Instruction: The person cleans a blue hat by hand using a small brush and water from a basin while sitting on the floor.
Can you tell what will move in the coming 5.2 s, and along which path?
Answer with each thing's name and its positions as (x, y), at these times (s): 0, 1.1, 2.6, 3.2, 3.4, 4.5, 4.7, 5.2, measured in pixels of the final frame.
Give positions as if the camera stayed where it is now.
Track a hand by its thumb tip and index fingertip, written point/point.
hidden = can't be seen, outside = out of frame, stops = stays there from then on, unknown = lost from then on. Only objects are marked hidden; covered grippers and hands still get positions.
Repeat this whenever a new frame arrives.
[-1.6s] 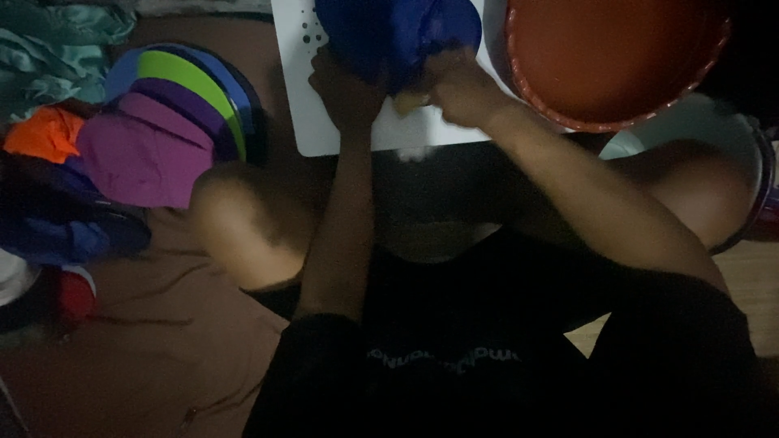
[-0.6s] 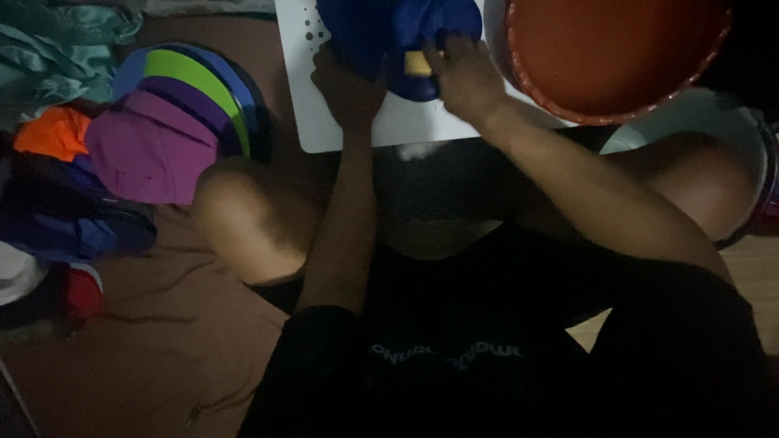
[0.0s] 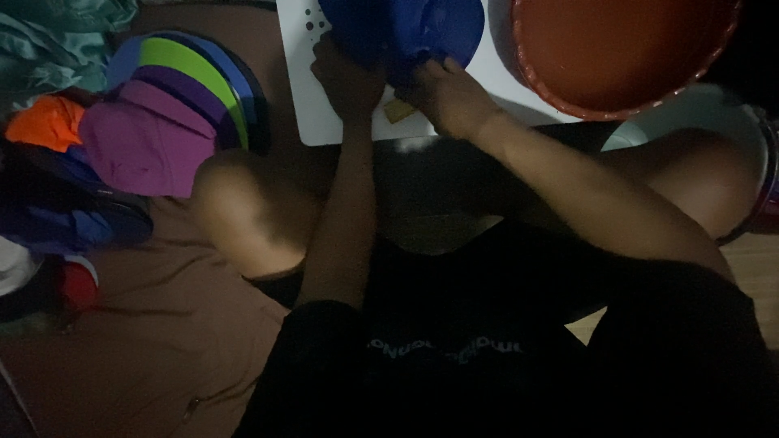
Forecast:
small yellow scrub brush: (403, 107) (429, 47) (425, 44) (403, 80) (415, 59) (397, 91) (424, 44) (426, 37)
left hand: (391, 50)/(334, 33) (394, 50)/(331, 35) (381, 43)/(337, 37) (383, 42)/(334, 31) (388, 41)/(325, 21) (370, 38)/(342, 11) stops
right hand: (439, 115)/(413, 94) (452, 84)/(437, 40) (441, 91)/(428, 34) (433, 108)/(412, 65) (436, 91)/(422, 47) (424, 98)/(408, 78) (444, 76)/(434, 38) (448, 75)/(437, 29)

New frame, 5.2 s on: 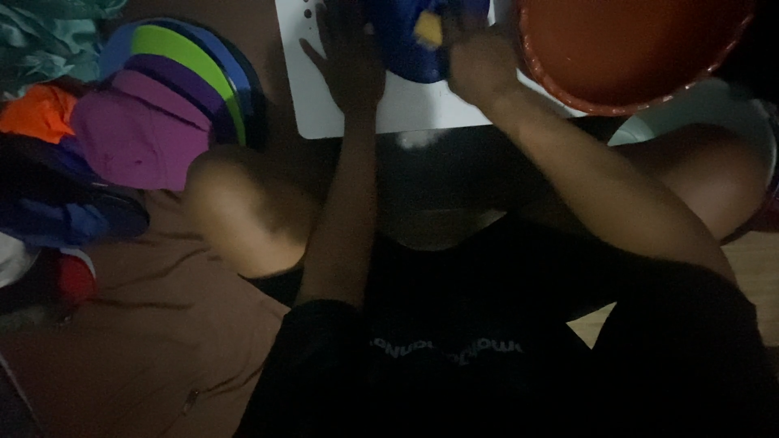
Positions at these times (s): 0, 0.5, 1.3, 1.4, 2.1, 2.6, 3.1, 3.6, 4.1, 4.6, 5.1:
small yellow scrub brush: (432, 29) (434, 24) (412, 60) (432, 30) (404, 72) (402, 75) (412, 59) (415, 49) (424, 30) (436, 14) (432, 23)
left hand: (379, 31)/(343, 0) (380, 31)/(346, 1) (369, 30)/(341, 2) (369, 30)/(341, 1) (349, 30)/(339, 6) (364, 30)/(339, 7) (383, 29)/(341, 6) stops
right hand: (454, 68)/(443, 21) (449, 63)/(438, 9) (442, 89)/(422, 51) (452, 69)/(439, 20) (429, 88)/(422, 64) (437, 102)/(415, 63) (434, 83)/(415, 41) (434, 68)/(417, 24) (439, 66)/(428, 16) (448, 60)/(443, 11) (444, 66)/(438, 7)

